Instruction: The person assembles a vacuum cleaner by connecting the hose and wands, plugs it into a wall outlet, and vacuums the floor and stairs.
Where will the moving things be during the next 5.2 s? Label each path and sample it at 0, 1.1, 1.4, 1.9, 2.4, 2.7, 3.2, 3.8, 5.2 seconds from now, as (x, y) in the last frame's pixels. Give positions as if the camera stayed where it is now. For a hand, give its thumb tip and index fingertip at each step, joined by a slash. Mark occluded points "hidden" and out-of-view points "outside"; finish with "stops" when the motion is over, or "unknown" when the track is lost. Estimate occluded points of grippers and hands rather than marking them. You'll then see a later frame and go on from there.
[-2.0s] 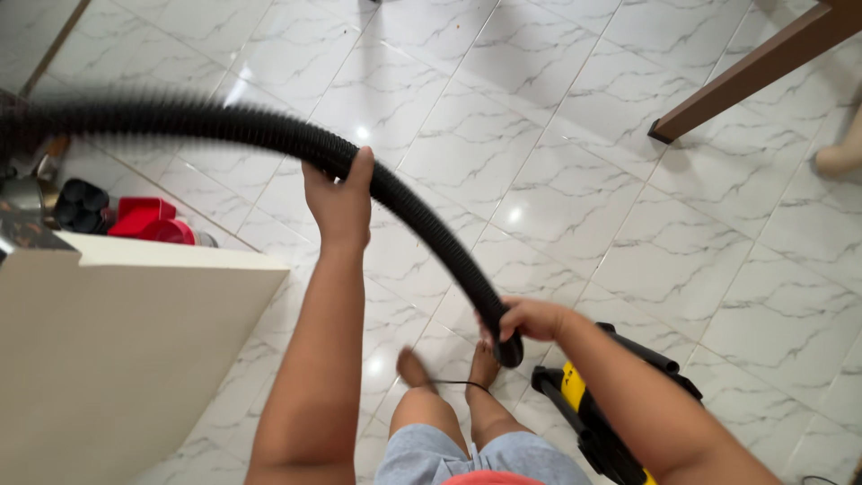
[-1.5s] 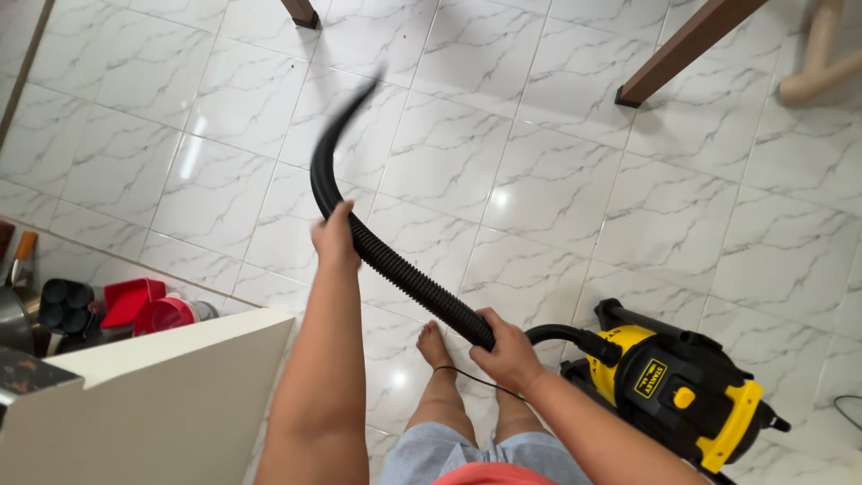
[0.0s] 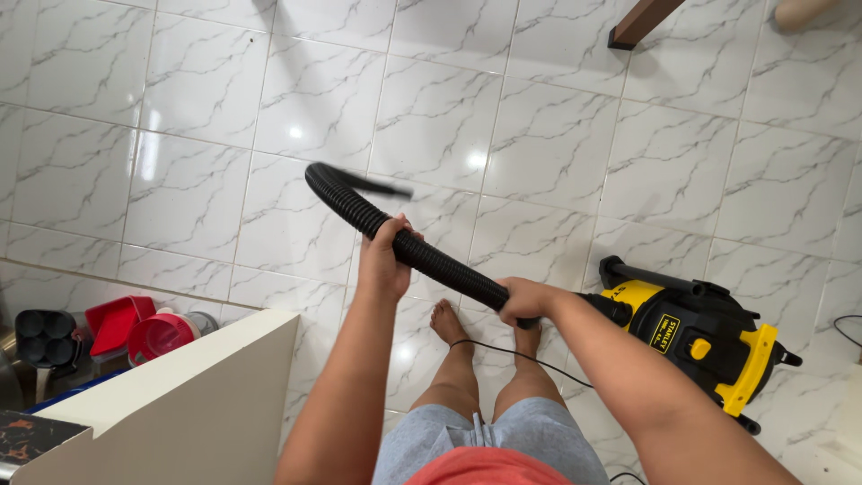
black ribbed vacuum hose: (444, 269) (380, 242) (391, 247) (289, 267) (384, 300) (432, 283) (442, 280) (439, 407) outside
black extension wand: (657, 279) (657, 279) (657, 279) (657, 279) (657, 279) (657, 279) (646, 234) (573, 307) (44, 418)
left hand: (404, 217)/(398, 216) (238, 96)/(268, 115) (300, 165)/(255, 162) (152, 97)/(134, 75) (492, 307)/(479, 270) (531, 306)/(519, 284) (541, 323)/(518, 310) (522, 387)/(501, 368) outside
right hand: (509, 320)/(492, 306) (471, 349)/(460, 326) (447, 289)/(461, 286) (406, 308)/(407, 259) (541, 308)/(544, 299) (592, 324)/(604, 307) (654, 235)/(669, 228) (610, 286)/(604, 267) (69, 447)/(103, 410)

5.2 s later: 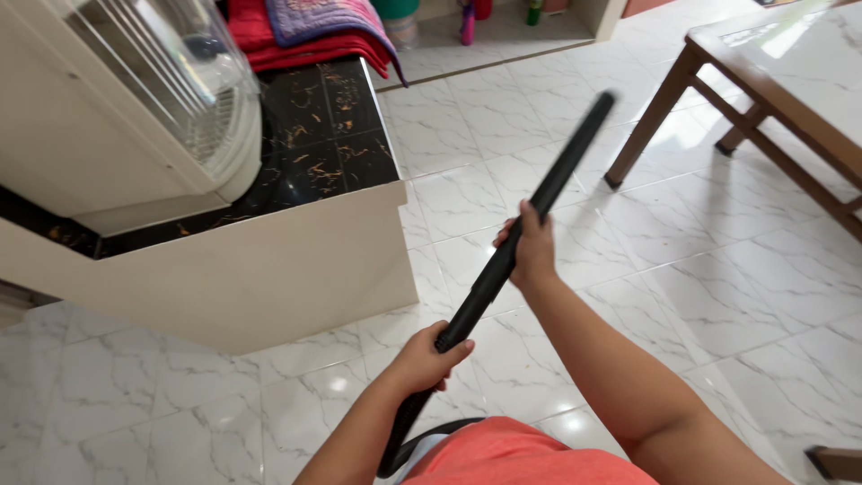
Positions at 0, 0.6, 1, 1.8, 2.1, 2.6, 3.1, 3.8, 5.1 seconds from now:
black ribbed vacuum hose: (401, 428) (409, 429) outside (603, 453) (632, 475) outside (490, 480) (574, 448) outside
black extension wand: (552, 186) (528, 230) (625, 392) outside outside (711, 457) (608, 358) (502, 358) (540, 272)
black extension wand: hidden hidden hidden outside outside outside (618, 379) (662, 186) (549, 214)
left hand: (473, 339)/(456, 341) (475, 356)/(444, 334) (530, 429)/(532, 392) outside outside outside/(576, 454) (523, 435)/(517, 421) (456, 459)/(450, 456) (519, 323)/(509, 346)
right hand: (524, 199)/(525, 206) (487, 258)/(494, 264) (611, 394)/(579, 392) outside outside outside (619, 379)/(599, 386) (639, 185)/(642, 191) (486, 446)/(480, 441)

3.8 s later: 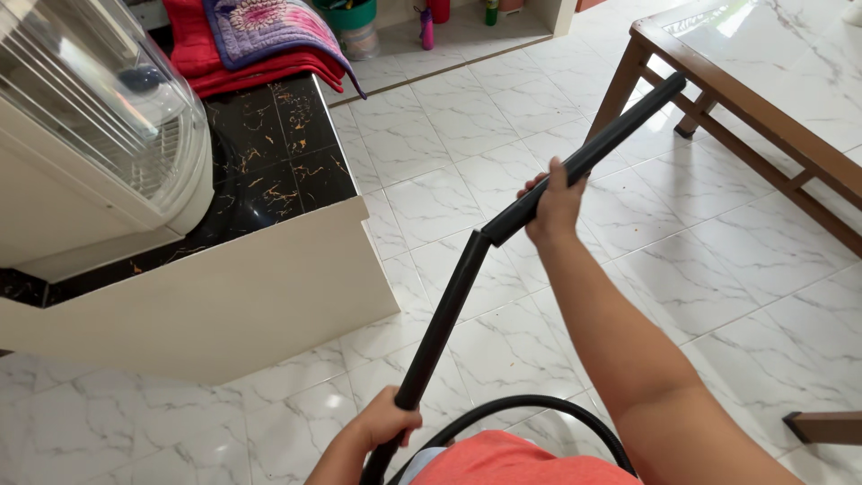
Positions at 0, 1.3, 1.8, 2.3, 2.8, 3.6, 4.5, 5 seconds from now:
black ribbed vacuum hose: (525, 401) (443, 453) (495, 420) (473, 434) (586, 401) (593, 403) (505, 449) (529, 406)
black extension wand: (443, 321) (477, 250) (493, 284) (639, 412) outside outside outside (393, 405)
black extension wand: (583, 159) (496, 194) (490, 251) (760, 399) outside outside (801, 420) (490, 265)
black extension wand: outside outside outside outside outside outside (568, 476) (706, 257)
left hand: (420, 423)/(414, 422) (473, 297)/(466, 319) (505, 316)/(501, 330) (542, 438)/(531, 428) outside outside outside (397, 435)/(389, 435)
right hand: (559, 159)/(565, 165) (450, 412)/(447, 410) (486, 426)/(503, 407) (587, 402)/(578, 403) outside outside (603, 442)/(586, 438) (670, 254)/(665, 266)

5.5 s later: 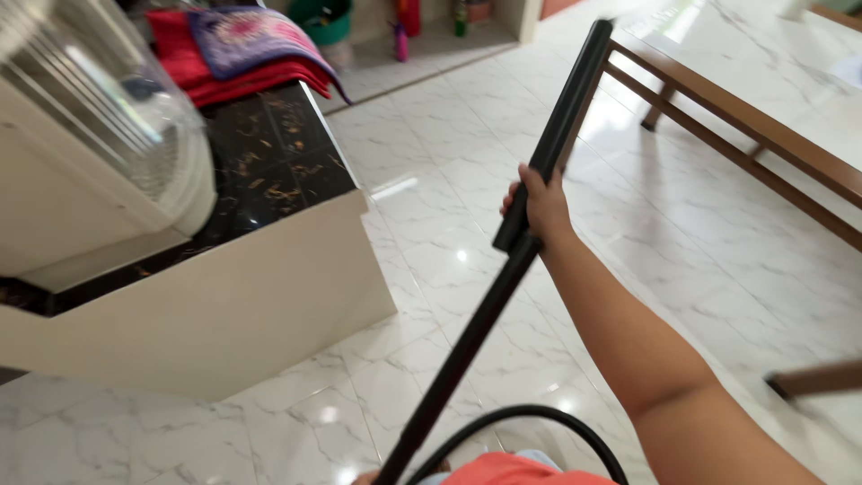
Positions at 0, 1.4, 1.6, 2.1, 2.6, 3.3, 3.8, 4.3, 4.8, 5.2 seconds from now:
black ribbed vacuum hose: (525, 411) (525, 415) (555, 410) (580, 401) (495, 476) outside outside outside outside (595, 471)
black extension wand: (400, 458) (424, 426) (419, 364) (484, 330) (491, 313) (610, 410) (615, 426) (572, 454) (466, 382) (464, 366)
black extension wand: (478, 330) (451, 308) (448, 156) (459, 202) (484, 262) (619, 331) (631, 347) (534, 408) (447, 358) (432, 350)
black extension wand: (555, 135) (504, 116) (473, 21) (451, 101) (496, 232) (667, 301) (696, 323) (570, 436) (443, 366) (410, 357)
left hand: (397, 461)/(389, 461) (444, 406)/(434, 408) (452, 272)/(441, 286) (488, 277)/(486, 277) (508, 352)/(508, 366) outside outside outside/(553, 454) (511, 415)/(493, 395) (516, 394)/(502, 373)
right hand: (525, 164)/(534, 163) (460, 258)/(466, 232) (439, 425)/(423, 392) (471, 335)/(487, 309) (519, 415)/(512, 401) outside outside outside outside (517, 440)/(551, 401)

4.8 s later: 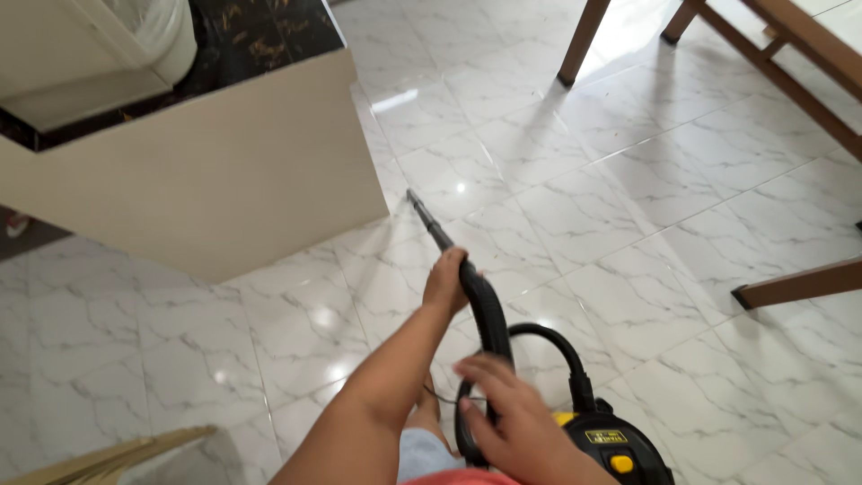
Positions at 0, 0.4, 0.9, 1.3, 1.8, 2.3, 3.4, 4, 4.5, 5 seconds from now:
black ribbed vacuum hose: (492, 330) (550, 301) (503, 234) (490, 158) (504, 75) (542, 48) (595, 54) (586, 43) (516, 105) (664, 88)
black extension wand: (443, 241) (440, 221) (402, 165) (397, 99) (413, 39) (473, 71) (544, 72) (531, 94) (552, 123) (633, 114)
black extension wand: (426, 218) (410, 205) (374, 147) (372, 74) (388, 19) (445, 46) (522, 37) (505, 64) (579, 93) (638, 90)
black extension wand: (414, 199) (392, 194) (361, 136) (359, 61) (372, 5) (432, 32) (513, 19) (495, 49) (592, 75) (641, 77)
left hand: (483, 271)/(468, 253) (487, 247)/(476, 227) (429, 203)/(421, 178) (409, 170)/(398, 153) (425, 111)/(408, 78) (475, 109)/(476, 95) (543, 114)/(551, 97) (525, 147)/(537, 133) (545, 174)/(568, 161) (618, 177)/(637, 149)
right hand: (473, 394)/(473, 352) (480, 270)/(517, 242) (423, 190)/(436, 177) (411, 129)/(418, 113) (431, 67)/(437, 50) (483, 56)/(491, 35) (546, 50)/(559, 31) (536, 58)/(555, 35) (517, 87)/(529, 69) (634, 74)/(658, 55)

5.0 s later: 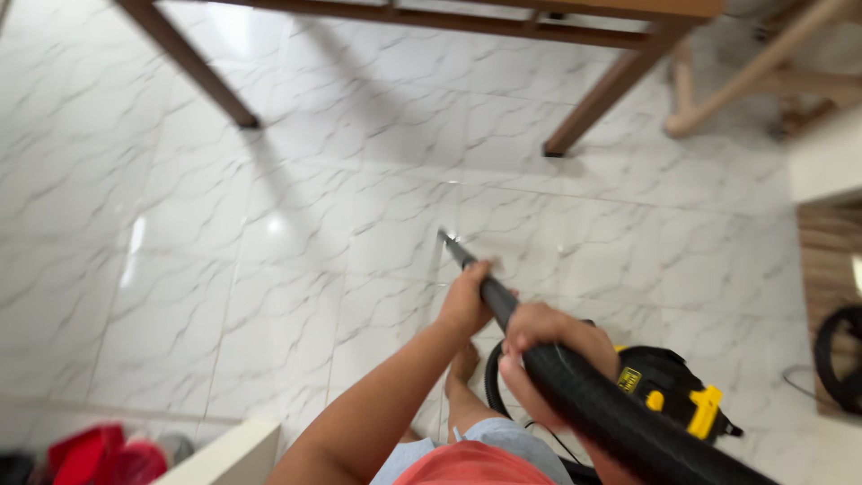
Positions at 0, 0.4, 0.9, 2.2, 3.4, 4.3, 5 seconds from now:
black ribbed vacuum hose: (626, 424) (763, 348) outside (741, 425) outside outside outside
black extension wand: (492, 292) (612, 224) (639, 297) (538, 376) outside outside outside
black extension wand: (462, 256) (601, 176) (582, 246) (450, 396) outside outside outside
black extension wand: (446, 238) (595, 150) (562, 225) (416, 404) outside outside outside
left hand: (507, 303)/(488, 259) (592, 244)/(599, 219) (598, 316)/(595, 294) (528, 350)/(514, 344) outside outside outside
right hand: (514, 350)/(533, 334) (641, 266)/(674, 251) (768, 337)/(808, 306) (636, 467)/(644, 431) outside outside outside

